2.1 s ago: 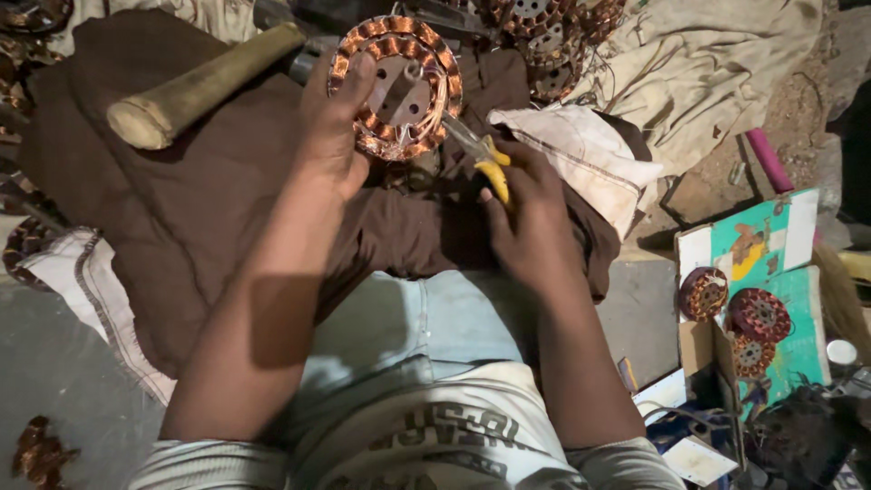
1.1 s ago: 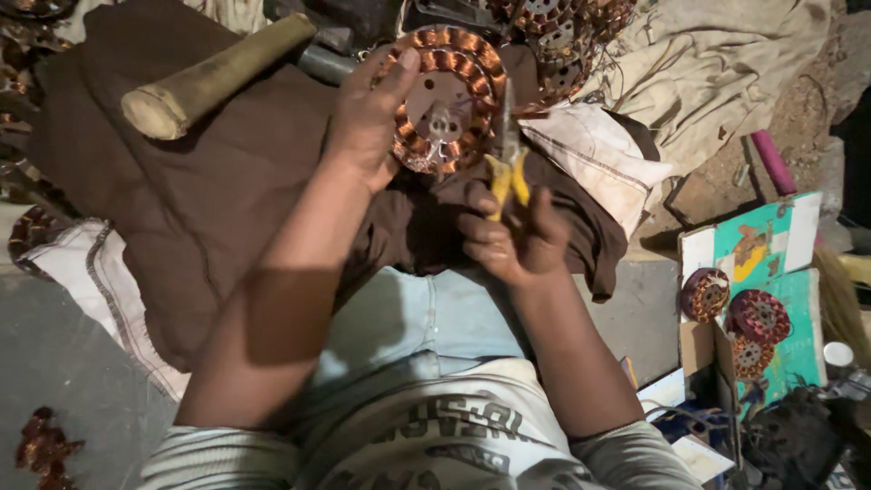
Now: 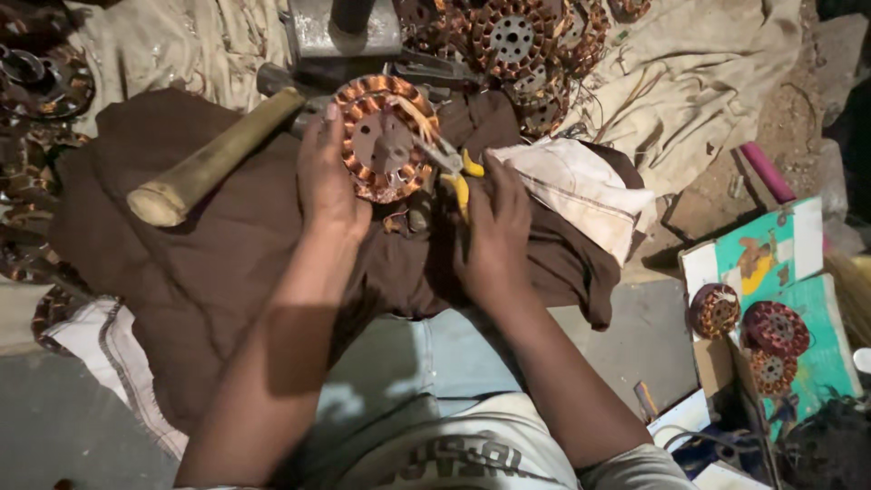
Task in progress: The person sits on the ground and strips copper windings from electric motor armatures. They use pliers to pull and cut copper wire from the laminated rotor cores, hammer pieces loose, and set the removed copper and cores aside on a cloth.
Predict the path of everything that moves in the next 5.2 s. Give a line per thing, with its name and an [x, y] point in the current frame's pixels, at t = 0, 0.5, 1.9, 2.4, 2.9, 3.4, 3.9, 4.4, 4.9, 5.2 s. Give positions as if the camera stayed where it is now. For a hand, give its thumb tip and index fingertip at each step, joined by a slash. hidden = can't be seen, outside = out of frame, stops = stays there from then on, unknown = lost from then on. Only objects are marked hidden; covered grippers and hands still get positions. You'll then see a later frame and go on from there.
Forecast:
large copper-wound motor core: [385, 136] [389, 143] [385, 141] [381, 139] [358, 135] [389, 143] [401, 151] [415, 161] [408, 151] [385, 135]
yellow-handled pliers: [457, 167] [465, 161] [545, 158] [432, 193] [488, 175] [429, 190] [427, 188] [423, 208] [423, 214] [440, 183]
left hand: [332, 109]/[348, 102] [364, 115]/[363, 104] [331, 99]/[350, 104] [355, 118]/[352, 114] [343, 111]/[334, 105] [361, 121]/[359, 113] [379, 127]/[371, 117] [379, 129]/[386, 117] [355, 120]/[382, 109] [339, 104]/[351, 96]
right hand: [465, 217]/[475, 177] [460, 215]/[465, 174] [519, 224]/[494, 192] [463, 237]/[452, 220] [500, 229]/[469, 210] [450, 232]/[437, 203] [449, 220]/[457, 202] [459, 221]/[453, 258] [457, 239]/[436, 269] [441, 230]/[446, 202]

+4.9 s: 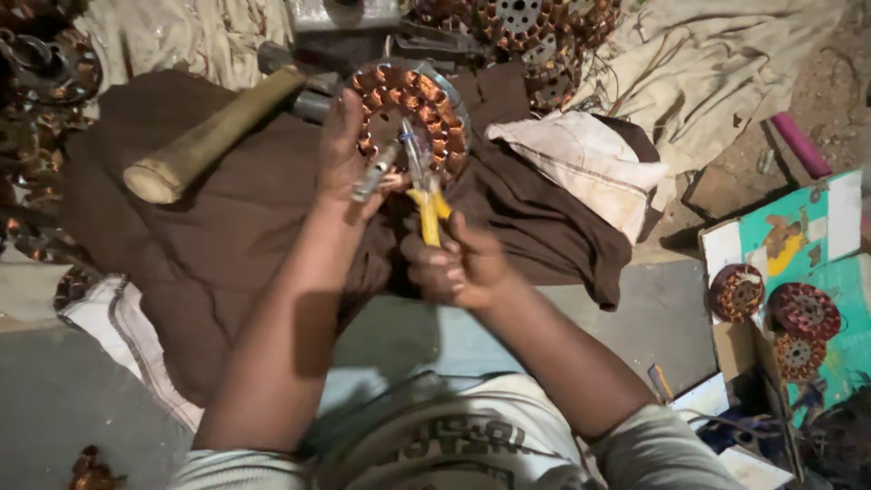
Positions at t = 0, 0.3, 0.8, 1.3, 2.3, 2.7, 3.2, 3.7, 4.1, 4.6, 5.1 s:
large copper-wound motor core: [404, 122] [382, 107] [385, 116] [412, 140] [495, 178] [553, 153] [530, 147] [535, 151] [516, 146] [563, 94] outside
yellow-handled pliers: [426, 191] [445, 159] [430, 164] [437, 178] [515, 118] stops
long grey steel pipe: [316, 106] [316, 106] [316, 106] [316, 106] [316, 106] [330, 98] [344, 91] outside outside outside outside
left hand: [348, 90]/[378, 79] [332, 75]/[346, 67] [356, 87]/[351, 80] [401, 112]/[396, 103] [435, 158]/[445, 168] [376, 103]/[371, 90] [375, 98]/[372, 101] [467, 35]/outside outside outside outside
right hand: [455, 213]/[434, 244] [442, 205]/[446, 176] [439, 200]/[444, 174] [462, 190]/[439, 207] [537, 161]/[518, 150] [550, 138]/[533, 149] [537, 135]/[514, 141] [532, 135]/[512, 136] [527, 130]/[502, 130] [577, 54]/[541, 57] outside

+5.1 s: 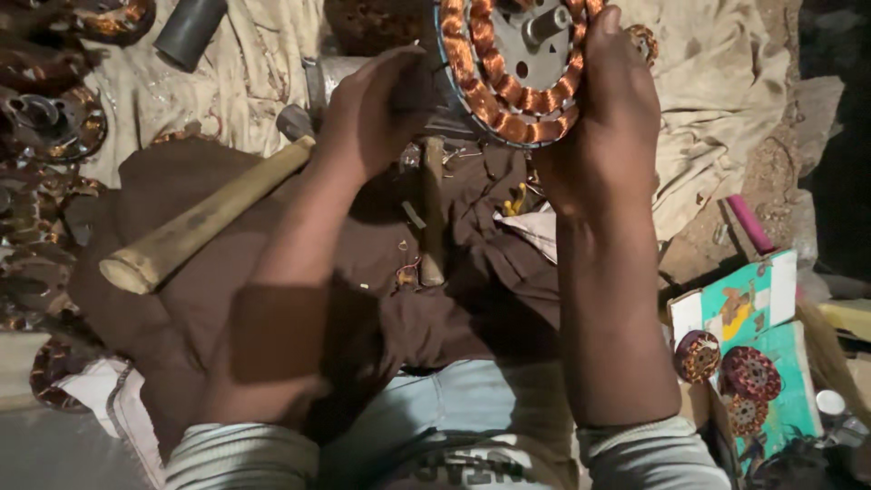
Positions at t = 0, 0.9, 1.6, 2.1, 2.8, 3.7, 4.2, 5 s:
large copper-wound motor core: [524, 48] [448, 56] [446, 36] [440, 54] hidden [456, 64] stops
short wooden-handled hammer: [433, 204] [433, 204] [433, 204] [449, 209] [635, 247] hidden outside hidden
left hand: [423, 111]/[415, 48] [425, 107]/[425, 78] outside outside unknown
right hand: [629, 29]/[578, 21] [462, 1]/[461, 4] outside [426, 185]/[453, 171] [604, 221]/[581, 172] outside [765, 149]/[733, 60] outside

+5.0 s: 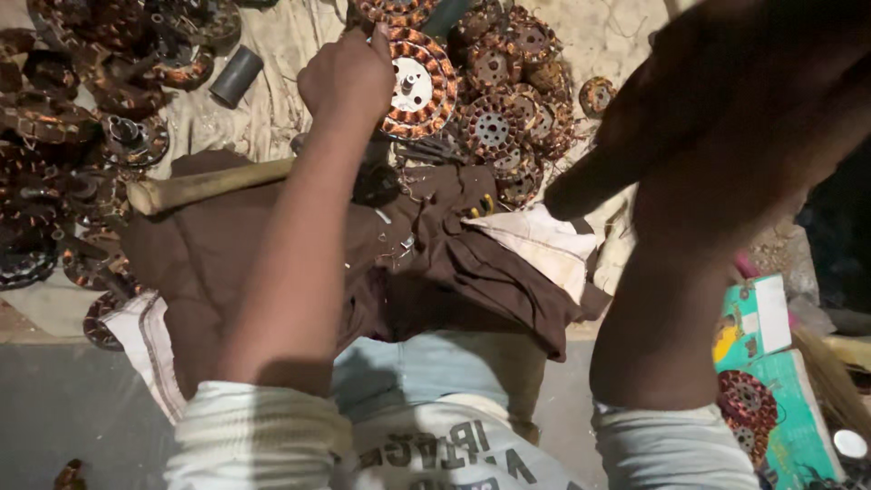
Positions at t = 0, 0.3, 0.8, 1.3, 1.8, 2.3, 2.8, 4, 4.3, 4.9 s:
large copper-wound motor core: [408, 84] [408, 88] [410, 101] [410, 84] [412, 88] [412, 88] [412, 87] [393, 117] [405, 233] [416, 251]
short wooden-handled hammer: [660, 122] [519, 144] [460, 132] [606, 115] [613, 61] [559, 117] [508, 163] [433, 234] [426, 225] [410, 207]
left hand: [379, 29]/[362, 52] [380, 39]/[364, 50] [377, 47]/[362, 63] [377, 34]/[359, 51] [379, 36]/[361, 62] [381, 35]/[362, 65] [382, 35]/[364, 64] [346, 81]/[356, 106] [368, 209]/[371, 218] [398, 257]/[393, 236]
right hand: [594, 90]/[617, 33] [520, 123]/[522, 90] [484, 136]/[499, 84] [553, 93]/[620, 31] [545, 117]/[620, 40] [538, 125]/[554, 76] [490, 147]/[513, 75] [430, 235]/[461, 194] [439, 245]/[426, 219] [446, 245]/[445, 228]

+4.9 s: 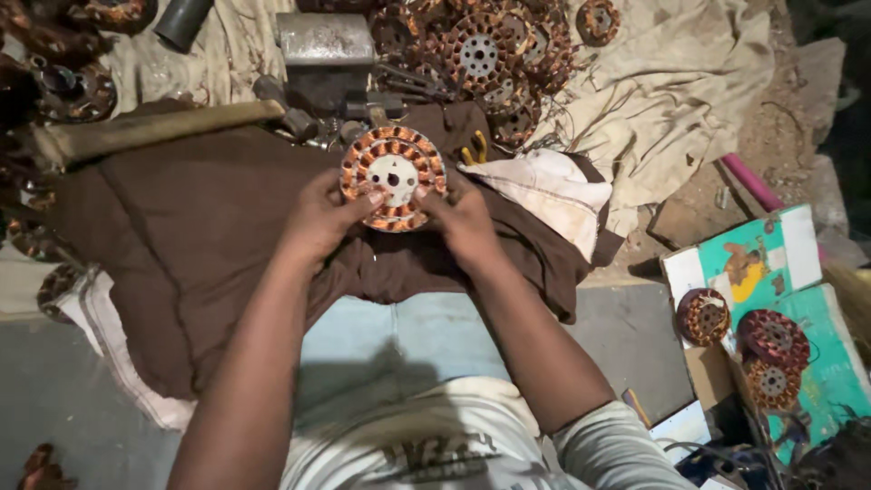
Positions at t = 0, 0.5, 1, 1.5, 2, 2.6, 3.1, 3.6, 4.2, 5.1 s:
large copper-wound motor core: [393, 178] outside outside stops
long grey steel pipe: [373, 218] [373, 218] [359, 140] [383, 96] [258, 66] [253, 63] [349, 126] stops
shiny steel motor shaft: hidden hidden hidden hidden hidden hidden [417, 98] [384, 17] [368, 75] hidden
left hand: [377, 193]/[372, 174] [305, 122]/[313, 128] [302, 73]/[310, 86] [340, 90]/[329, 70] [301, 89]/[259, 62] [292, 70]/[256, 43] [356, 134]/[353, 111] [358, 127]/[351, 106] [362, 118]/[358, 104] [367, 120]/[341, 73]
right hand: [432, 177]/[430, 160] [497, 31]/outside [381, 185]/[407, 159] [428, 148]/[417, 131] [371, 133]/[374, 108] [348, 120]/[358, 107] [419, 97]/[456, 40] [371, 18]/outside [384, 73]/[389, 21] [488, 79]/[497, 70]

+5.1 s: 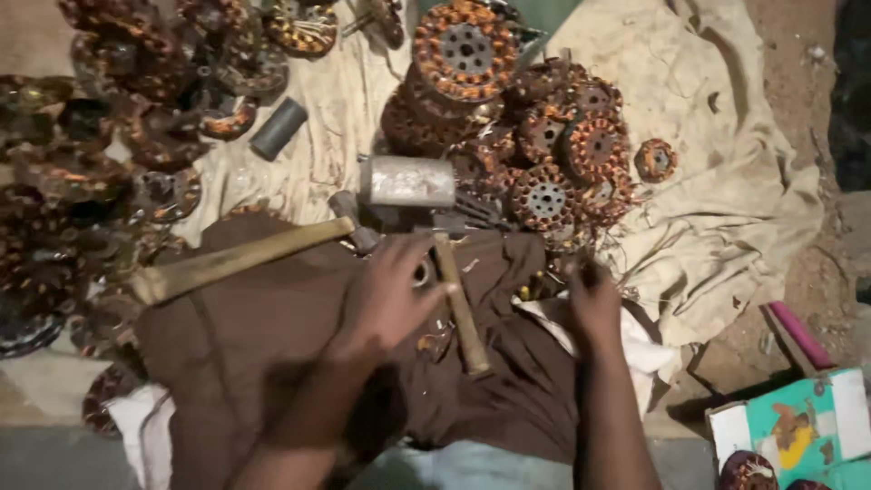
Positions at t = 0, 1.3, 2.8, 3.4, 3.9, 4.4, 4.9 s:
long grey steel pipe: [421, 274] [389, 283] stops
dark metal bearing puller with T-handle: [476, 211] [476, 211] [501, 223] [537, 364] [519, 349] [512, 345] [497, 337]
right hand: [560, 240]/[567, 226] [523, 275]/[537, 258] [539, 230]/[549, 223] [567, 326]/[576, 318] [541, 331]/[546, 308] [546, 370]/[562, 325] [523, 350]/[535, 317]

